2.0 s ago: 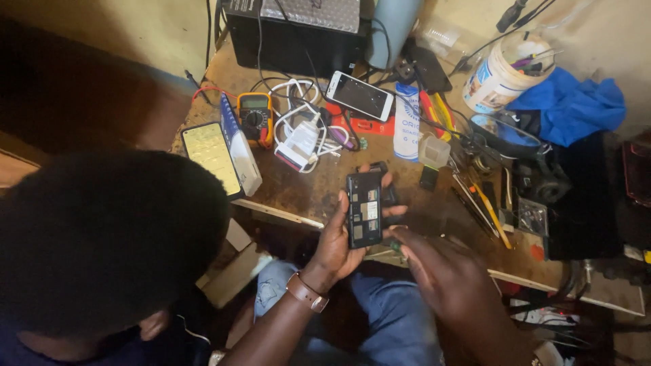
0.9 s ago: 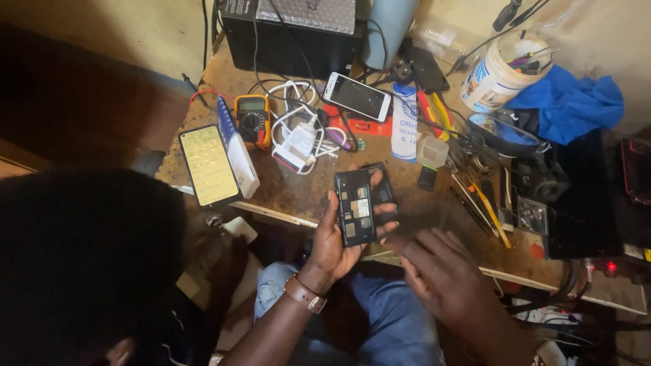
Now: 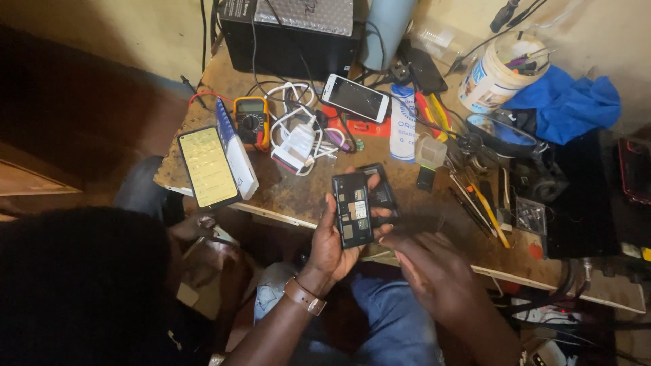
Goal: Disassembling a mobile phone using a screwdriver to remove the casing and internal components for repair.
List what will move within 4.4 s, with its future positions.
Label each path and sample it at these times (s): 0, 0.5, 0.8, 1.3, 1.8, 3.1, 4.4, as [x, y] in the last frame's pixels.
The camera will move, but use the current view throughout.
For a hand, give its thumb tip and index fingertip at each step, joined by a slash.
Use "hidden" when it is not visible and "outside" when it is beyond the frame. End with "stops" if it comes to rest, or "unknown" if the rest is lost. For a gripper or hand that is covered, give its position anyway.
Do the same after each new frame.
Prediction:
green-handled screwdriver: hidden [442, 267] [451, 272] [480, 238] [393, 190] stops
left hand: [329, 196]/[354, 169] [325, 194]/[359, 166] [329, 194]/[364, 166] [324, 193]/[352, 165] [326, 193]/[347, 164] [322, 195]/[346, 173] [321, 185]/[351, 159]
right hand: [399, 257]/[381, 244] [440, 279]/[430, 255] [450, 282]/[444, 260] [490, 243]/[487, 229] [438, 223]/[434, 206] [505, 97]/[533, 67] [552, 145]/[529, 163]

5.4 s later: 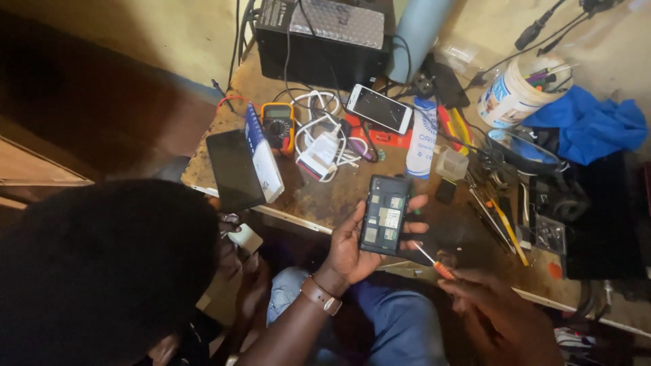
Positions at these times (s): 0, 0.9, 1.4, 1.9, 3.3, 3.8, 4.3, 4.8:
black phone with back cover removed: [386, 215] [384, 214] [373, 204] [367, 199] [378, 208] stops
red and yellow screwdriver: [444, 270] [428, 271] [404, 249] [398, 238] [407, 248] [419, 247] [439, 263] [430, 261]
left hand: [363, 203]/[408, 190] [361, 202]/[405, 188] [352, 196]/[392, 181] [347, 193]/[385, 192] [357, 200]/[398, 204] [356, 198]/[399, 206] [360, 199]/[406, 205] [359, 198]/[407, 207]
right hand: [462, 308]/[442, 282] [445, 289]/[431, 259] [412, 273]/[402, 239] [404, 252]/[393, 218] [415, 262]/[407, 236] [414, 256]/[411, 234] [432, 270]/[434, 262] [423, 262]/[421, 255]

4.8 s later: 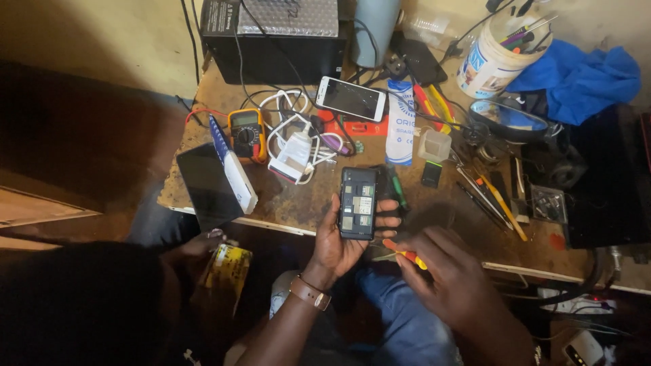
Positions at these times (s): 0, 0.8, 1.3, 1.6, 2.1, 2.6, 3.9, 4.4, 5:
red and yellow screwdriver: [407, 254] [397, 259] [374, 248] [363, 253] [378, 266] [379, 257] [376, 271] [389, 288] [390, 290]
left hand: [334, 196]/[385, 197] [334, 195]/[385, 196] [335, 196]/[388, 203] [335, 198]/[373, 196] [333, 197]/[374, 199] [332, 196]/[372, 197] [331, 197]/[369, 196] [325, 197]/[374, 194] [328, 198]/[382, 198]
right hand: [400, 256]/[397, 250] [395, 257]/[393, 252] [385, 253]/[379, 234] [386, 246]/[374, 217] [396, 250]/[376, 220] [397, 249]/[382, 235] [398, 245]/[383, 229] [407, 259]/[398, 241] [413, 265]/[408, 251]

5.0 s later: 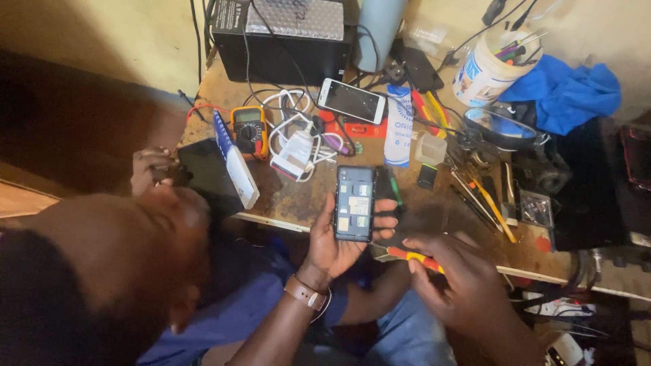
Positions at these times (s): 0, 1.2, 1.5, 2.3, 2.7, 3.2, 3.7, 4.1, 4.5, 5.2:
black phone with back cover removed: [354, 203] [359, 204] [352, 201] [355, 204] [360, 209] [369, 217] [368, 216] [370, 216] [370, 214] [368, 210]
green-handled screwdriver: [395, 187] [395, 187] [395, 187] [413, 191] [459, 210] [423, 272] [415, 270] [411, 269] [408, 268] [400, 259]
red and yellow screwdriver: [415, 258] [485, 203] [456, 210] stops
left hand: [329, 195]/[381, 196] [337, 201]/[376, 192] [331, 200]/[365, 189] [334, 202]/[369, 192] [340, 206]/[381, 200] [347, 211]/[394, 209] [348, 211]/[396, 210] [349, 211]/[397, 211] [349, 209]/[395, 207] [346, 205]/[390, 199]
right hand: [413, 260]/[408, 246] [492, 206]/[492, 200] [448, 214]/[453, 205] [410, 202]/[414, 182] [460, 222]/[455, 212] [429, 279]/[427, 266] [413, 278]/[416, 270] [408, 276]/[414, 276] [407, 274]/[412, 269] [400, 267]/[412, 265]

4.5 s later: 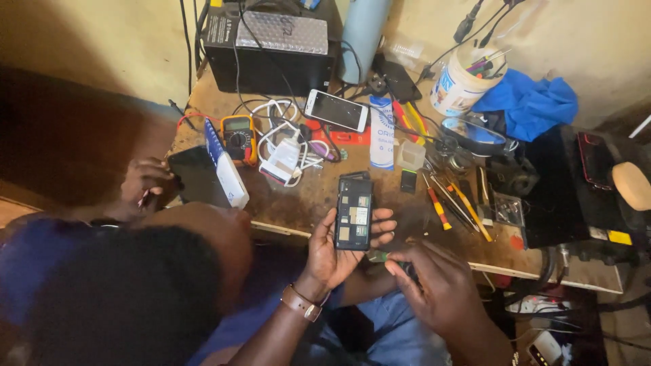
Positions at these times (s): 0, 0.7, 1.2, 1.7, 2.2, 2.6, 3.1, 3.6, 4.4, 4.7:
black phone with back cover removed: [354, 213] [352, 210] [353, 213] [350, 210] [346, 206] [346, 206] [349, 209] [337, 203] stops
green-handled screwdriver: [389, 259] [381, 252] [389, 260] [383, 258] [377, 246] [367, 241] [374, 243] [369, 234] [364, 231] [367, 228]
left hand: [334, 209]/[378, 206] [332, 206]/[373, 199] [330, 206]/[376, 201] [329, 204]/[373, 197] [326, 202]/[367, 194] [325, 202]/[365, 193] [328, 207]/[363, 203] [317, 200]/[349, 195] stops
right hand: [388, 266]/[393, 262] [382, 260]/[393, 259] [398, 270]/[403, 266] [387, 267]/[393, 266] [384, 257]/[385, 254] [379, 252]/[369, 235] [379, 251]/[364, 236] [374, 240]/[362, 215] [370, 236]/[356, 220] [368, 237]/[356, 219]

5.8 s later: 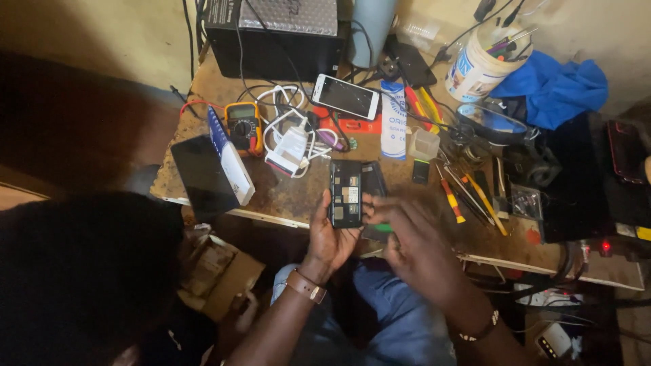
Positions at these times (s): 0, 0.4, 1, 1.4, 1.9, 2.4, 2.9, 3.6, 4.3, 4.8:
black phone with back cover removed: [346, 193] [347, 193] [350, 195] [352, 196] [352, 197] [345, 193] [371, 220] [372, 215] [378, 224] [380, 227]
green-handled screwdriver: [382, 228] [381, 230] [382, 231] [383, 235] [406, 246] [444, 240] [412, 218] [417, 269] [420, 275] [419, 280]
left hand: [325, 191]/[361, 189] [327, 191]/[360, 187] [329, 191]/[369, 192] [330, 192]/[371, 192] [330, 192]/[376, 188] [321, 189]/[367, 185] [363, 205]/[394, 214] [339, 198]/[404, 203] [356, 210]/[413, 217] [358, 212]/[414, 215]
right hand: [391, 234]/[373, 221] [391, 239]/[374, 229] [386, 229]/[385, 223] [391, 235]/[384, 226] [401, 251]/[395, 233] [448, 240]/[450, 223] [414, 218]/[410, 204] [413, 276]/[411, 250] [418, 281]/[415, 257] [415, 282]/[410, 260]

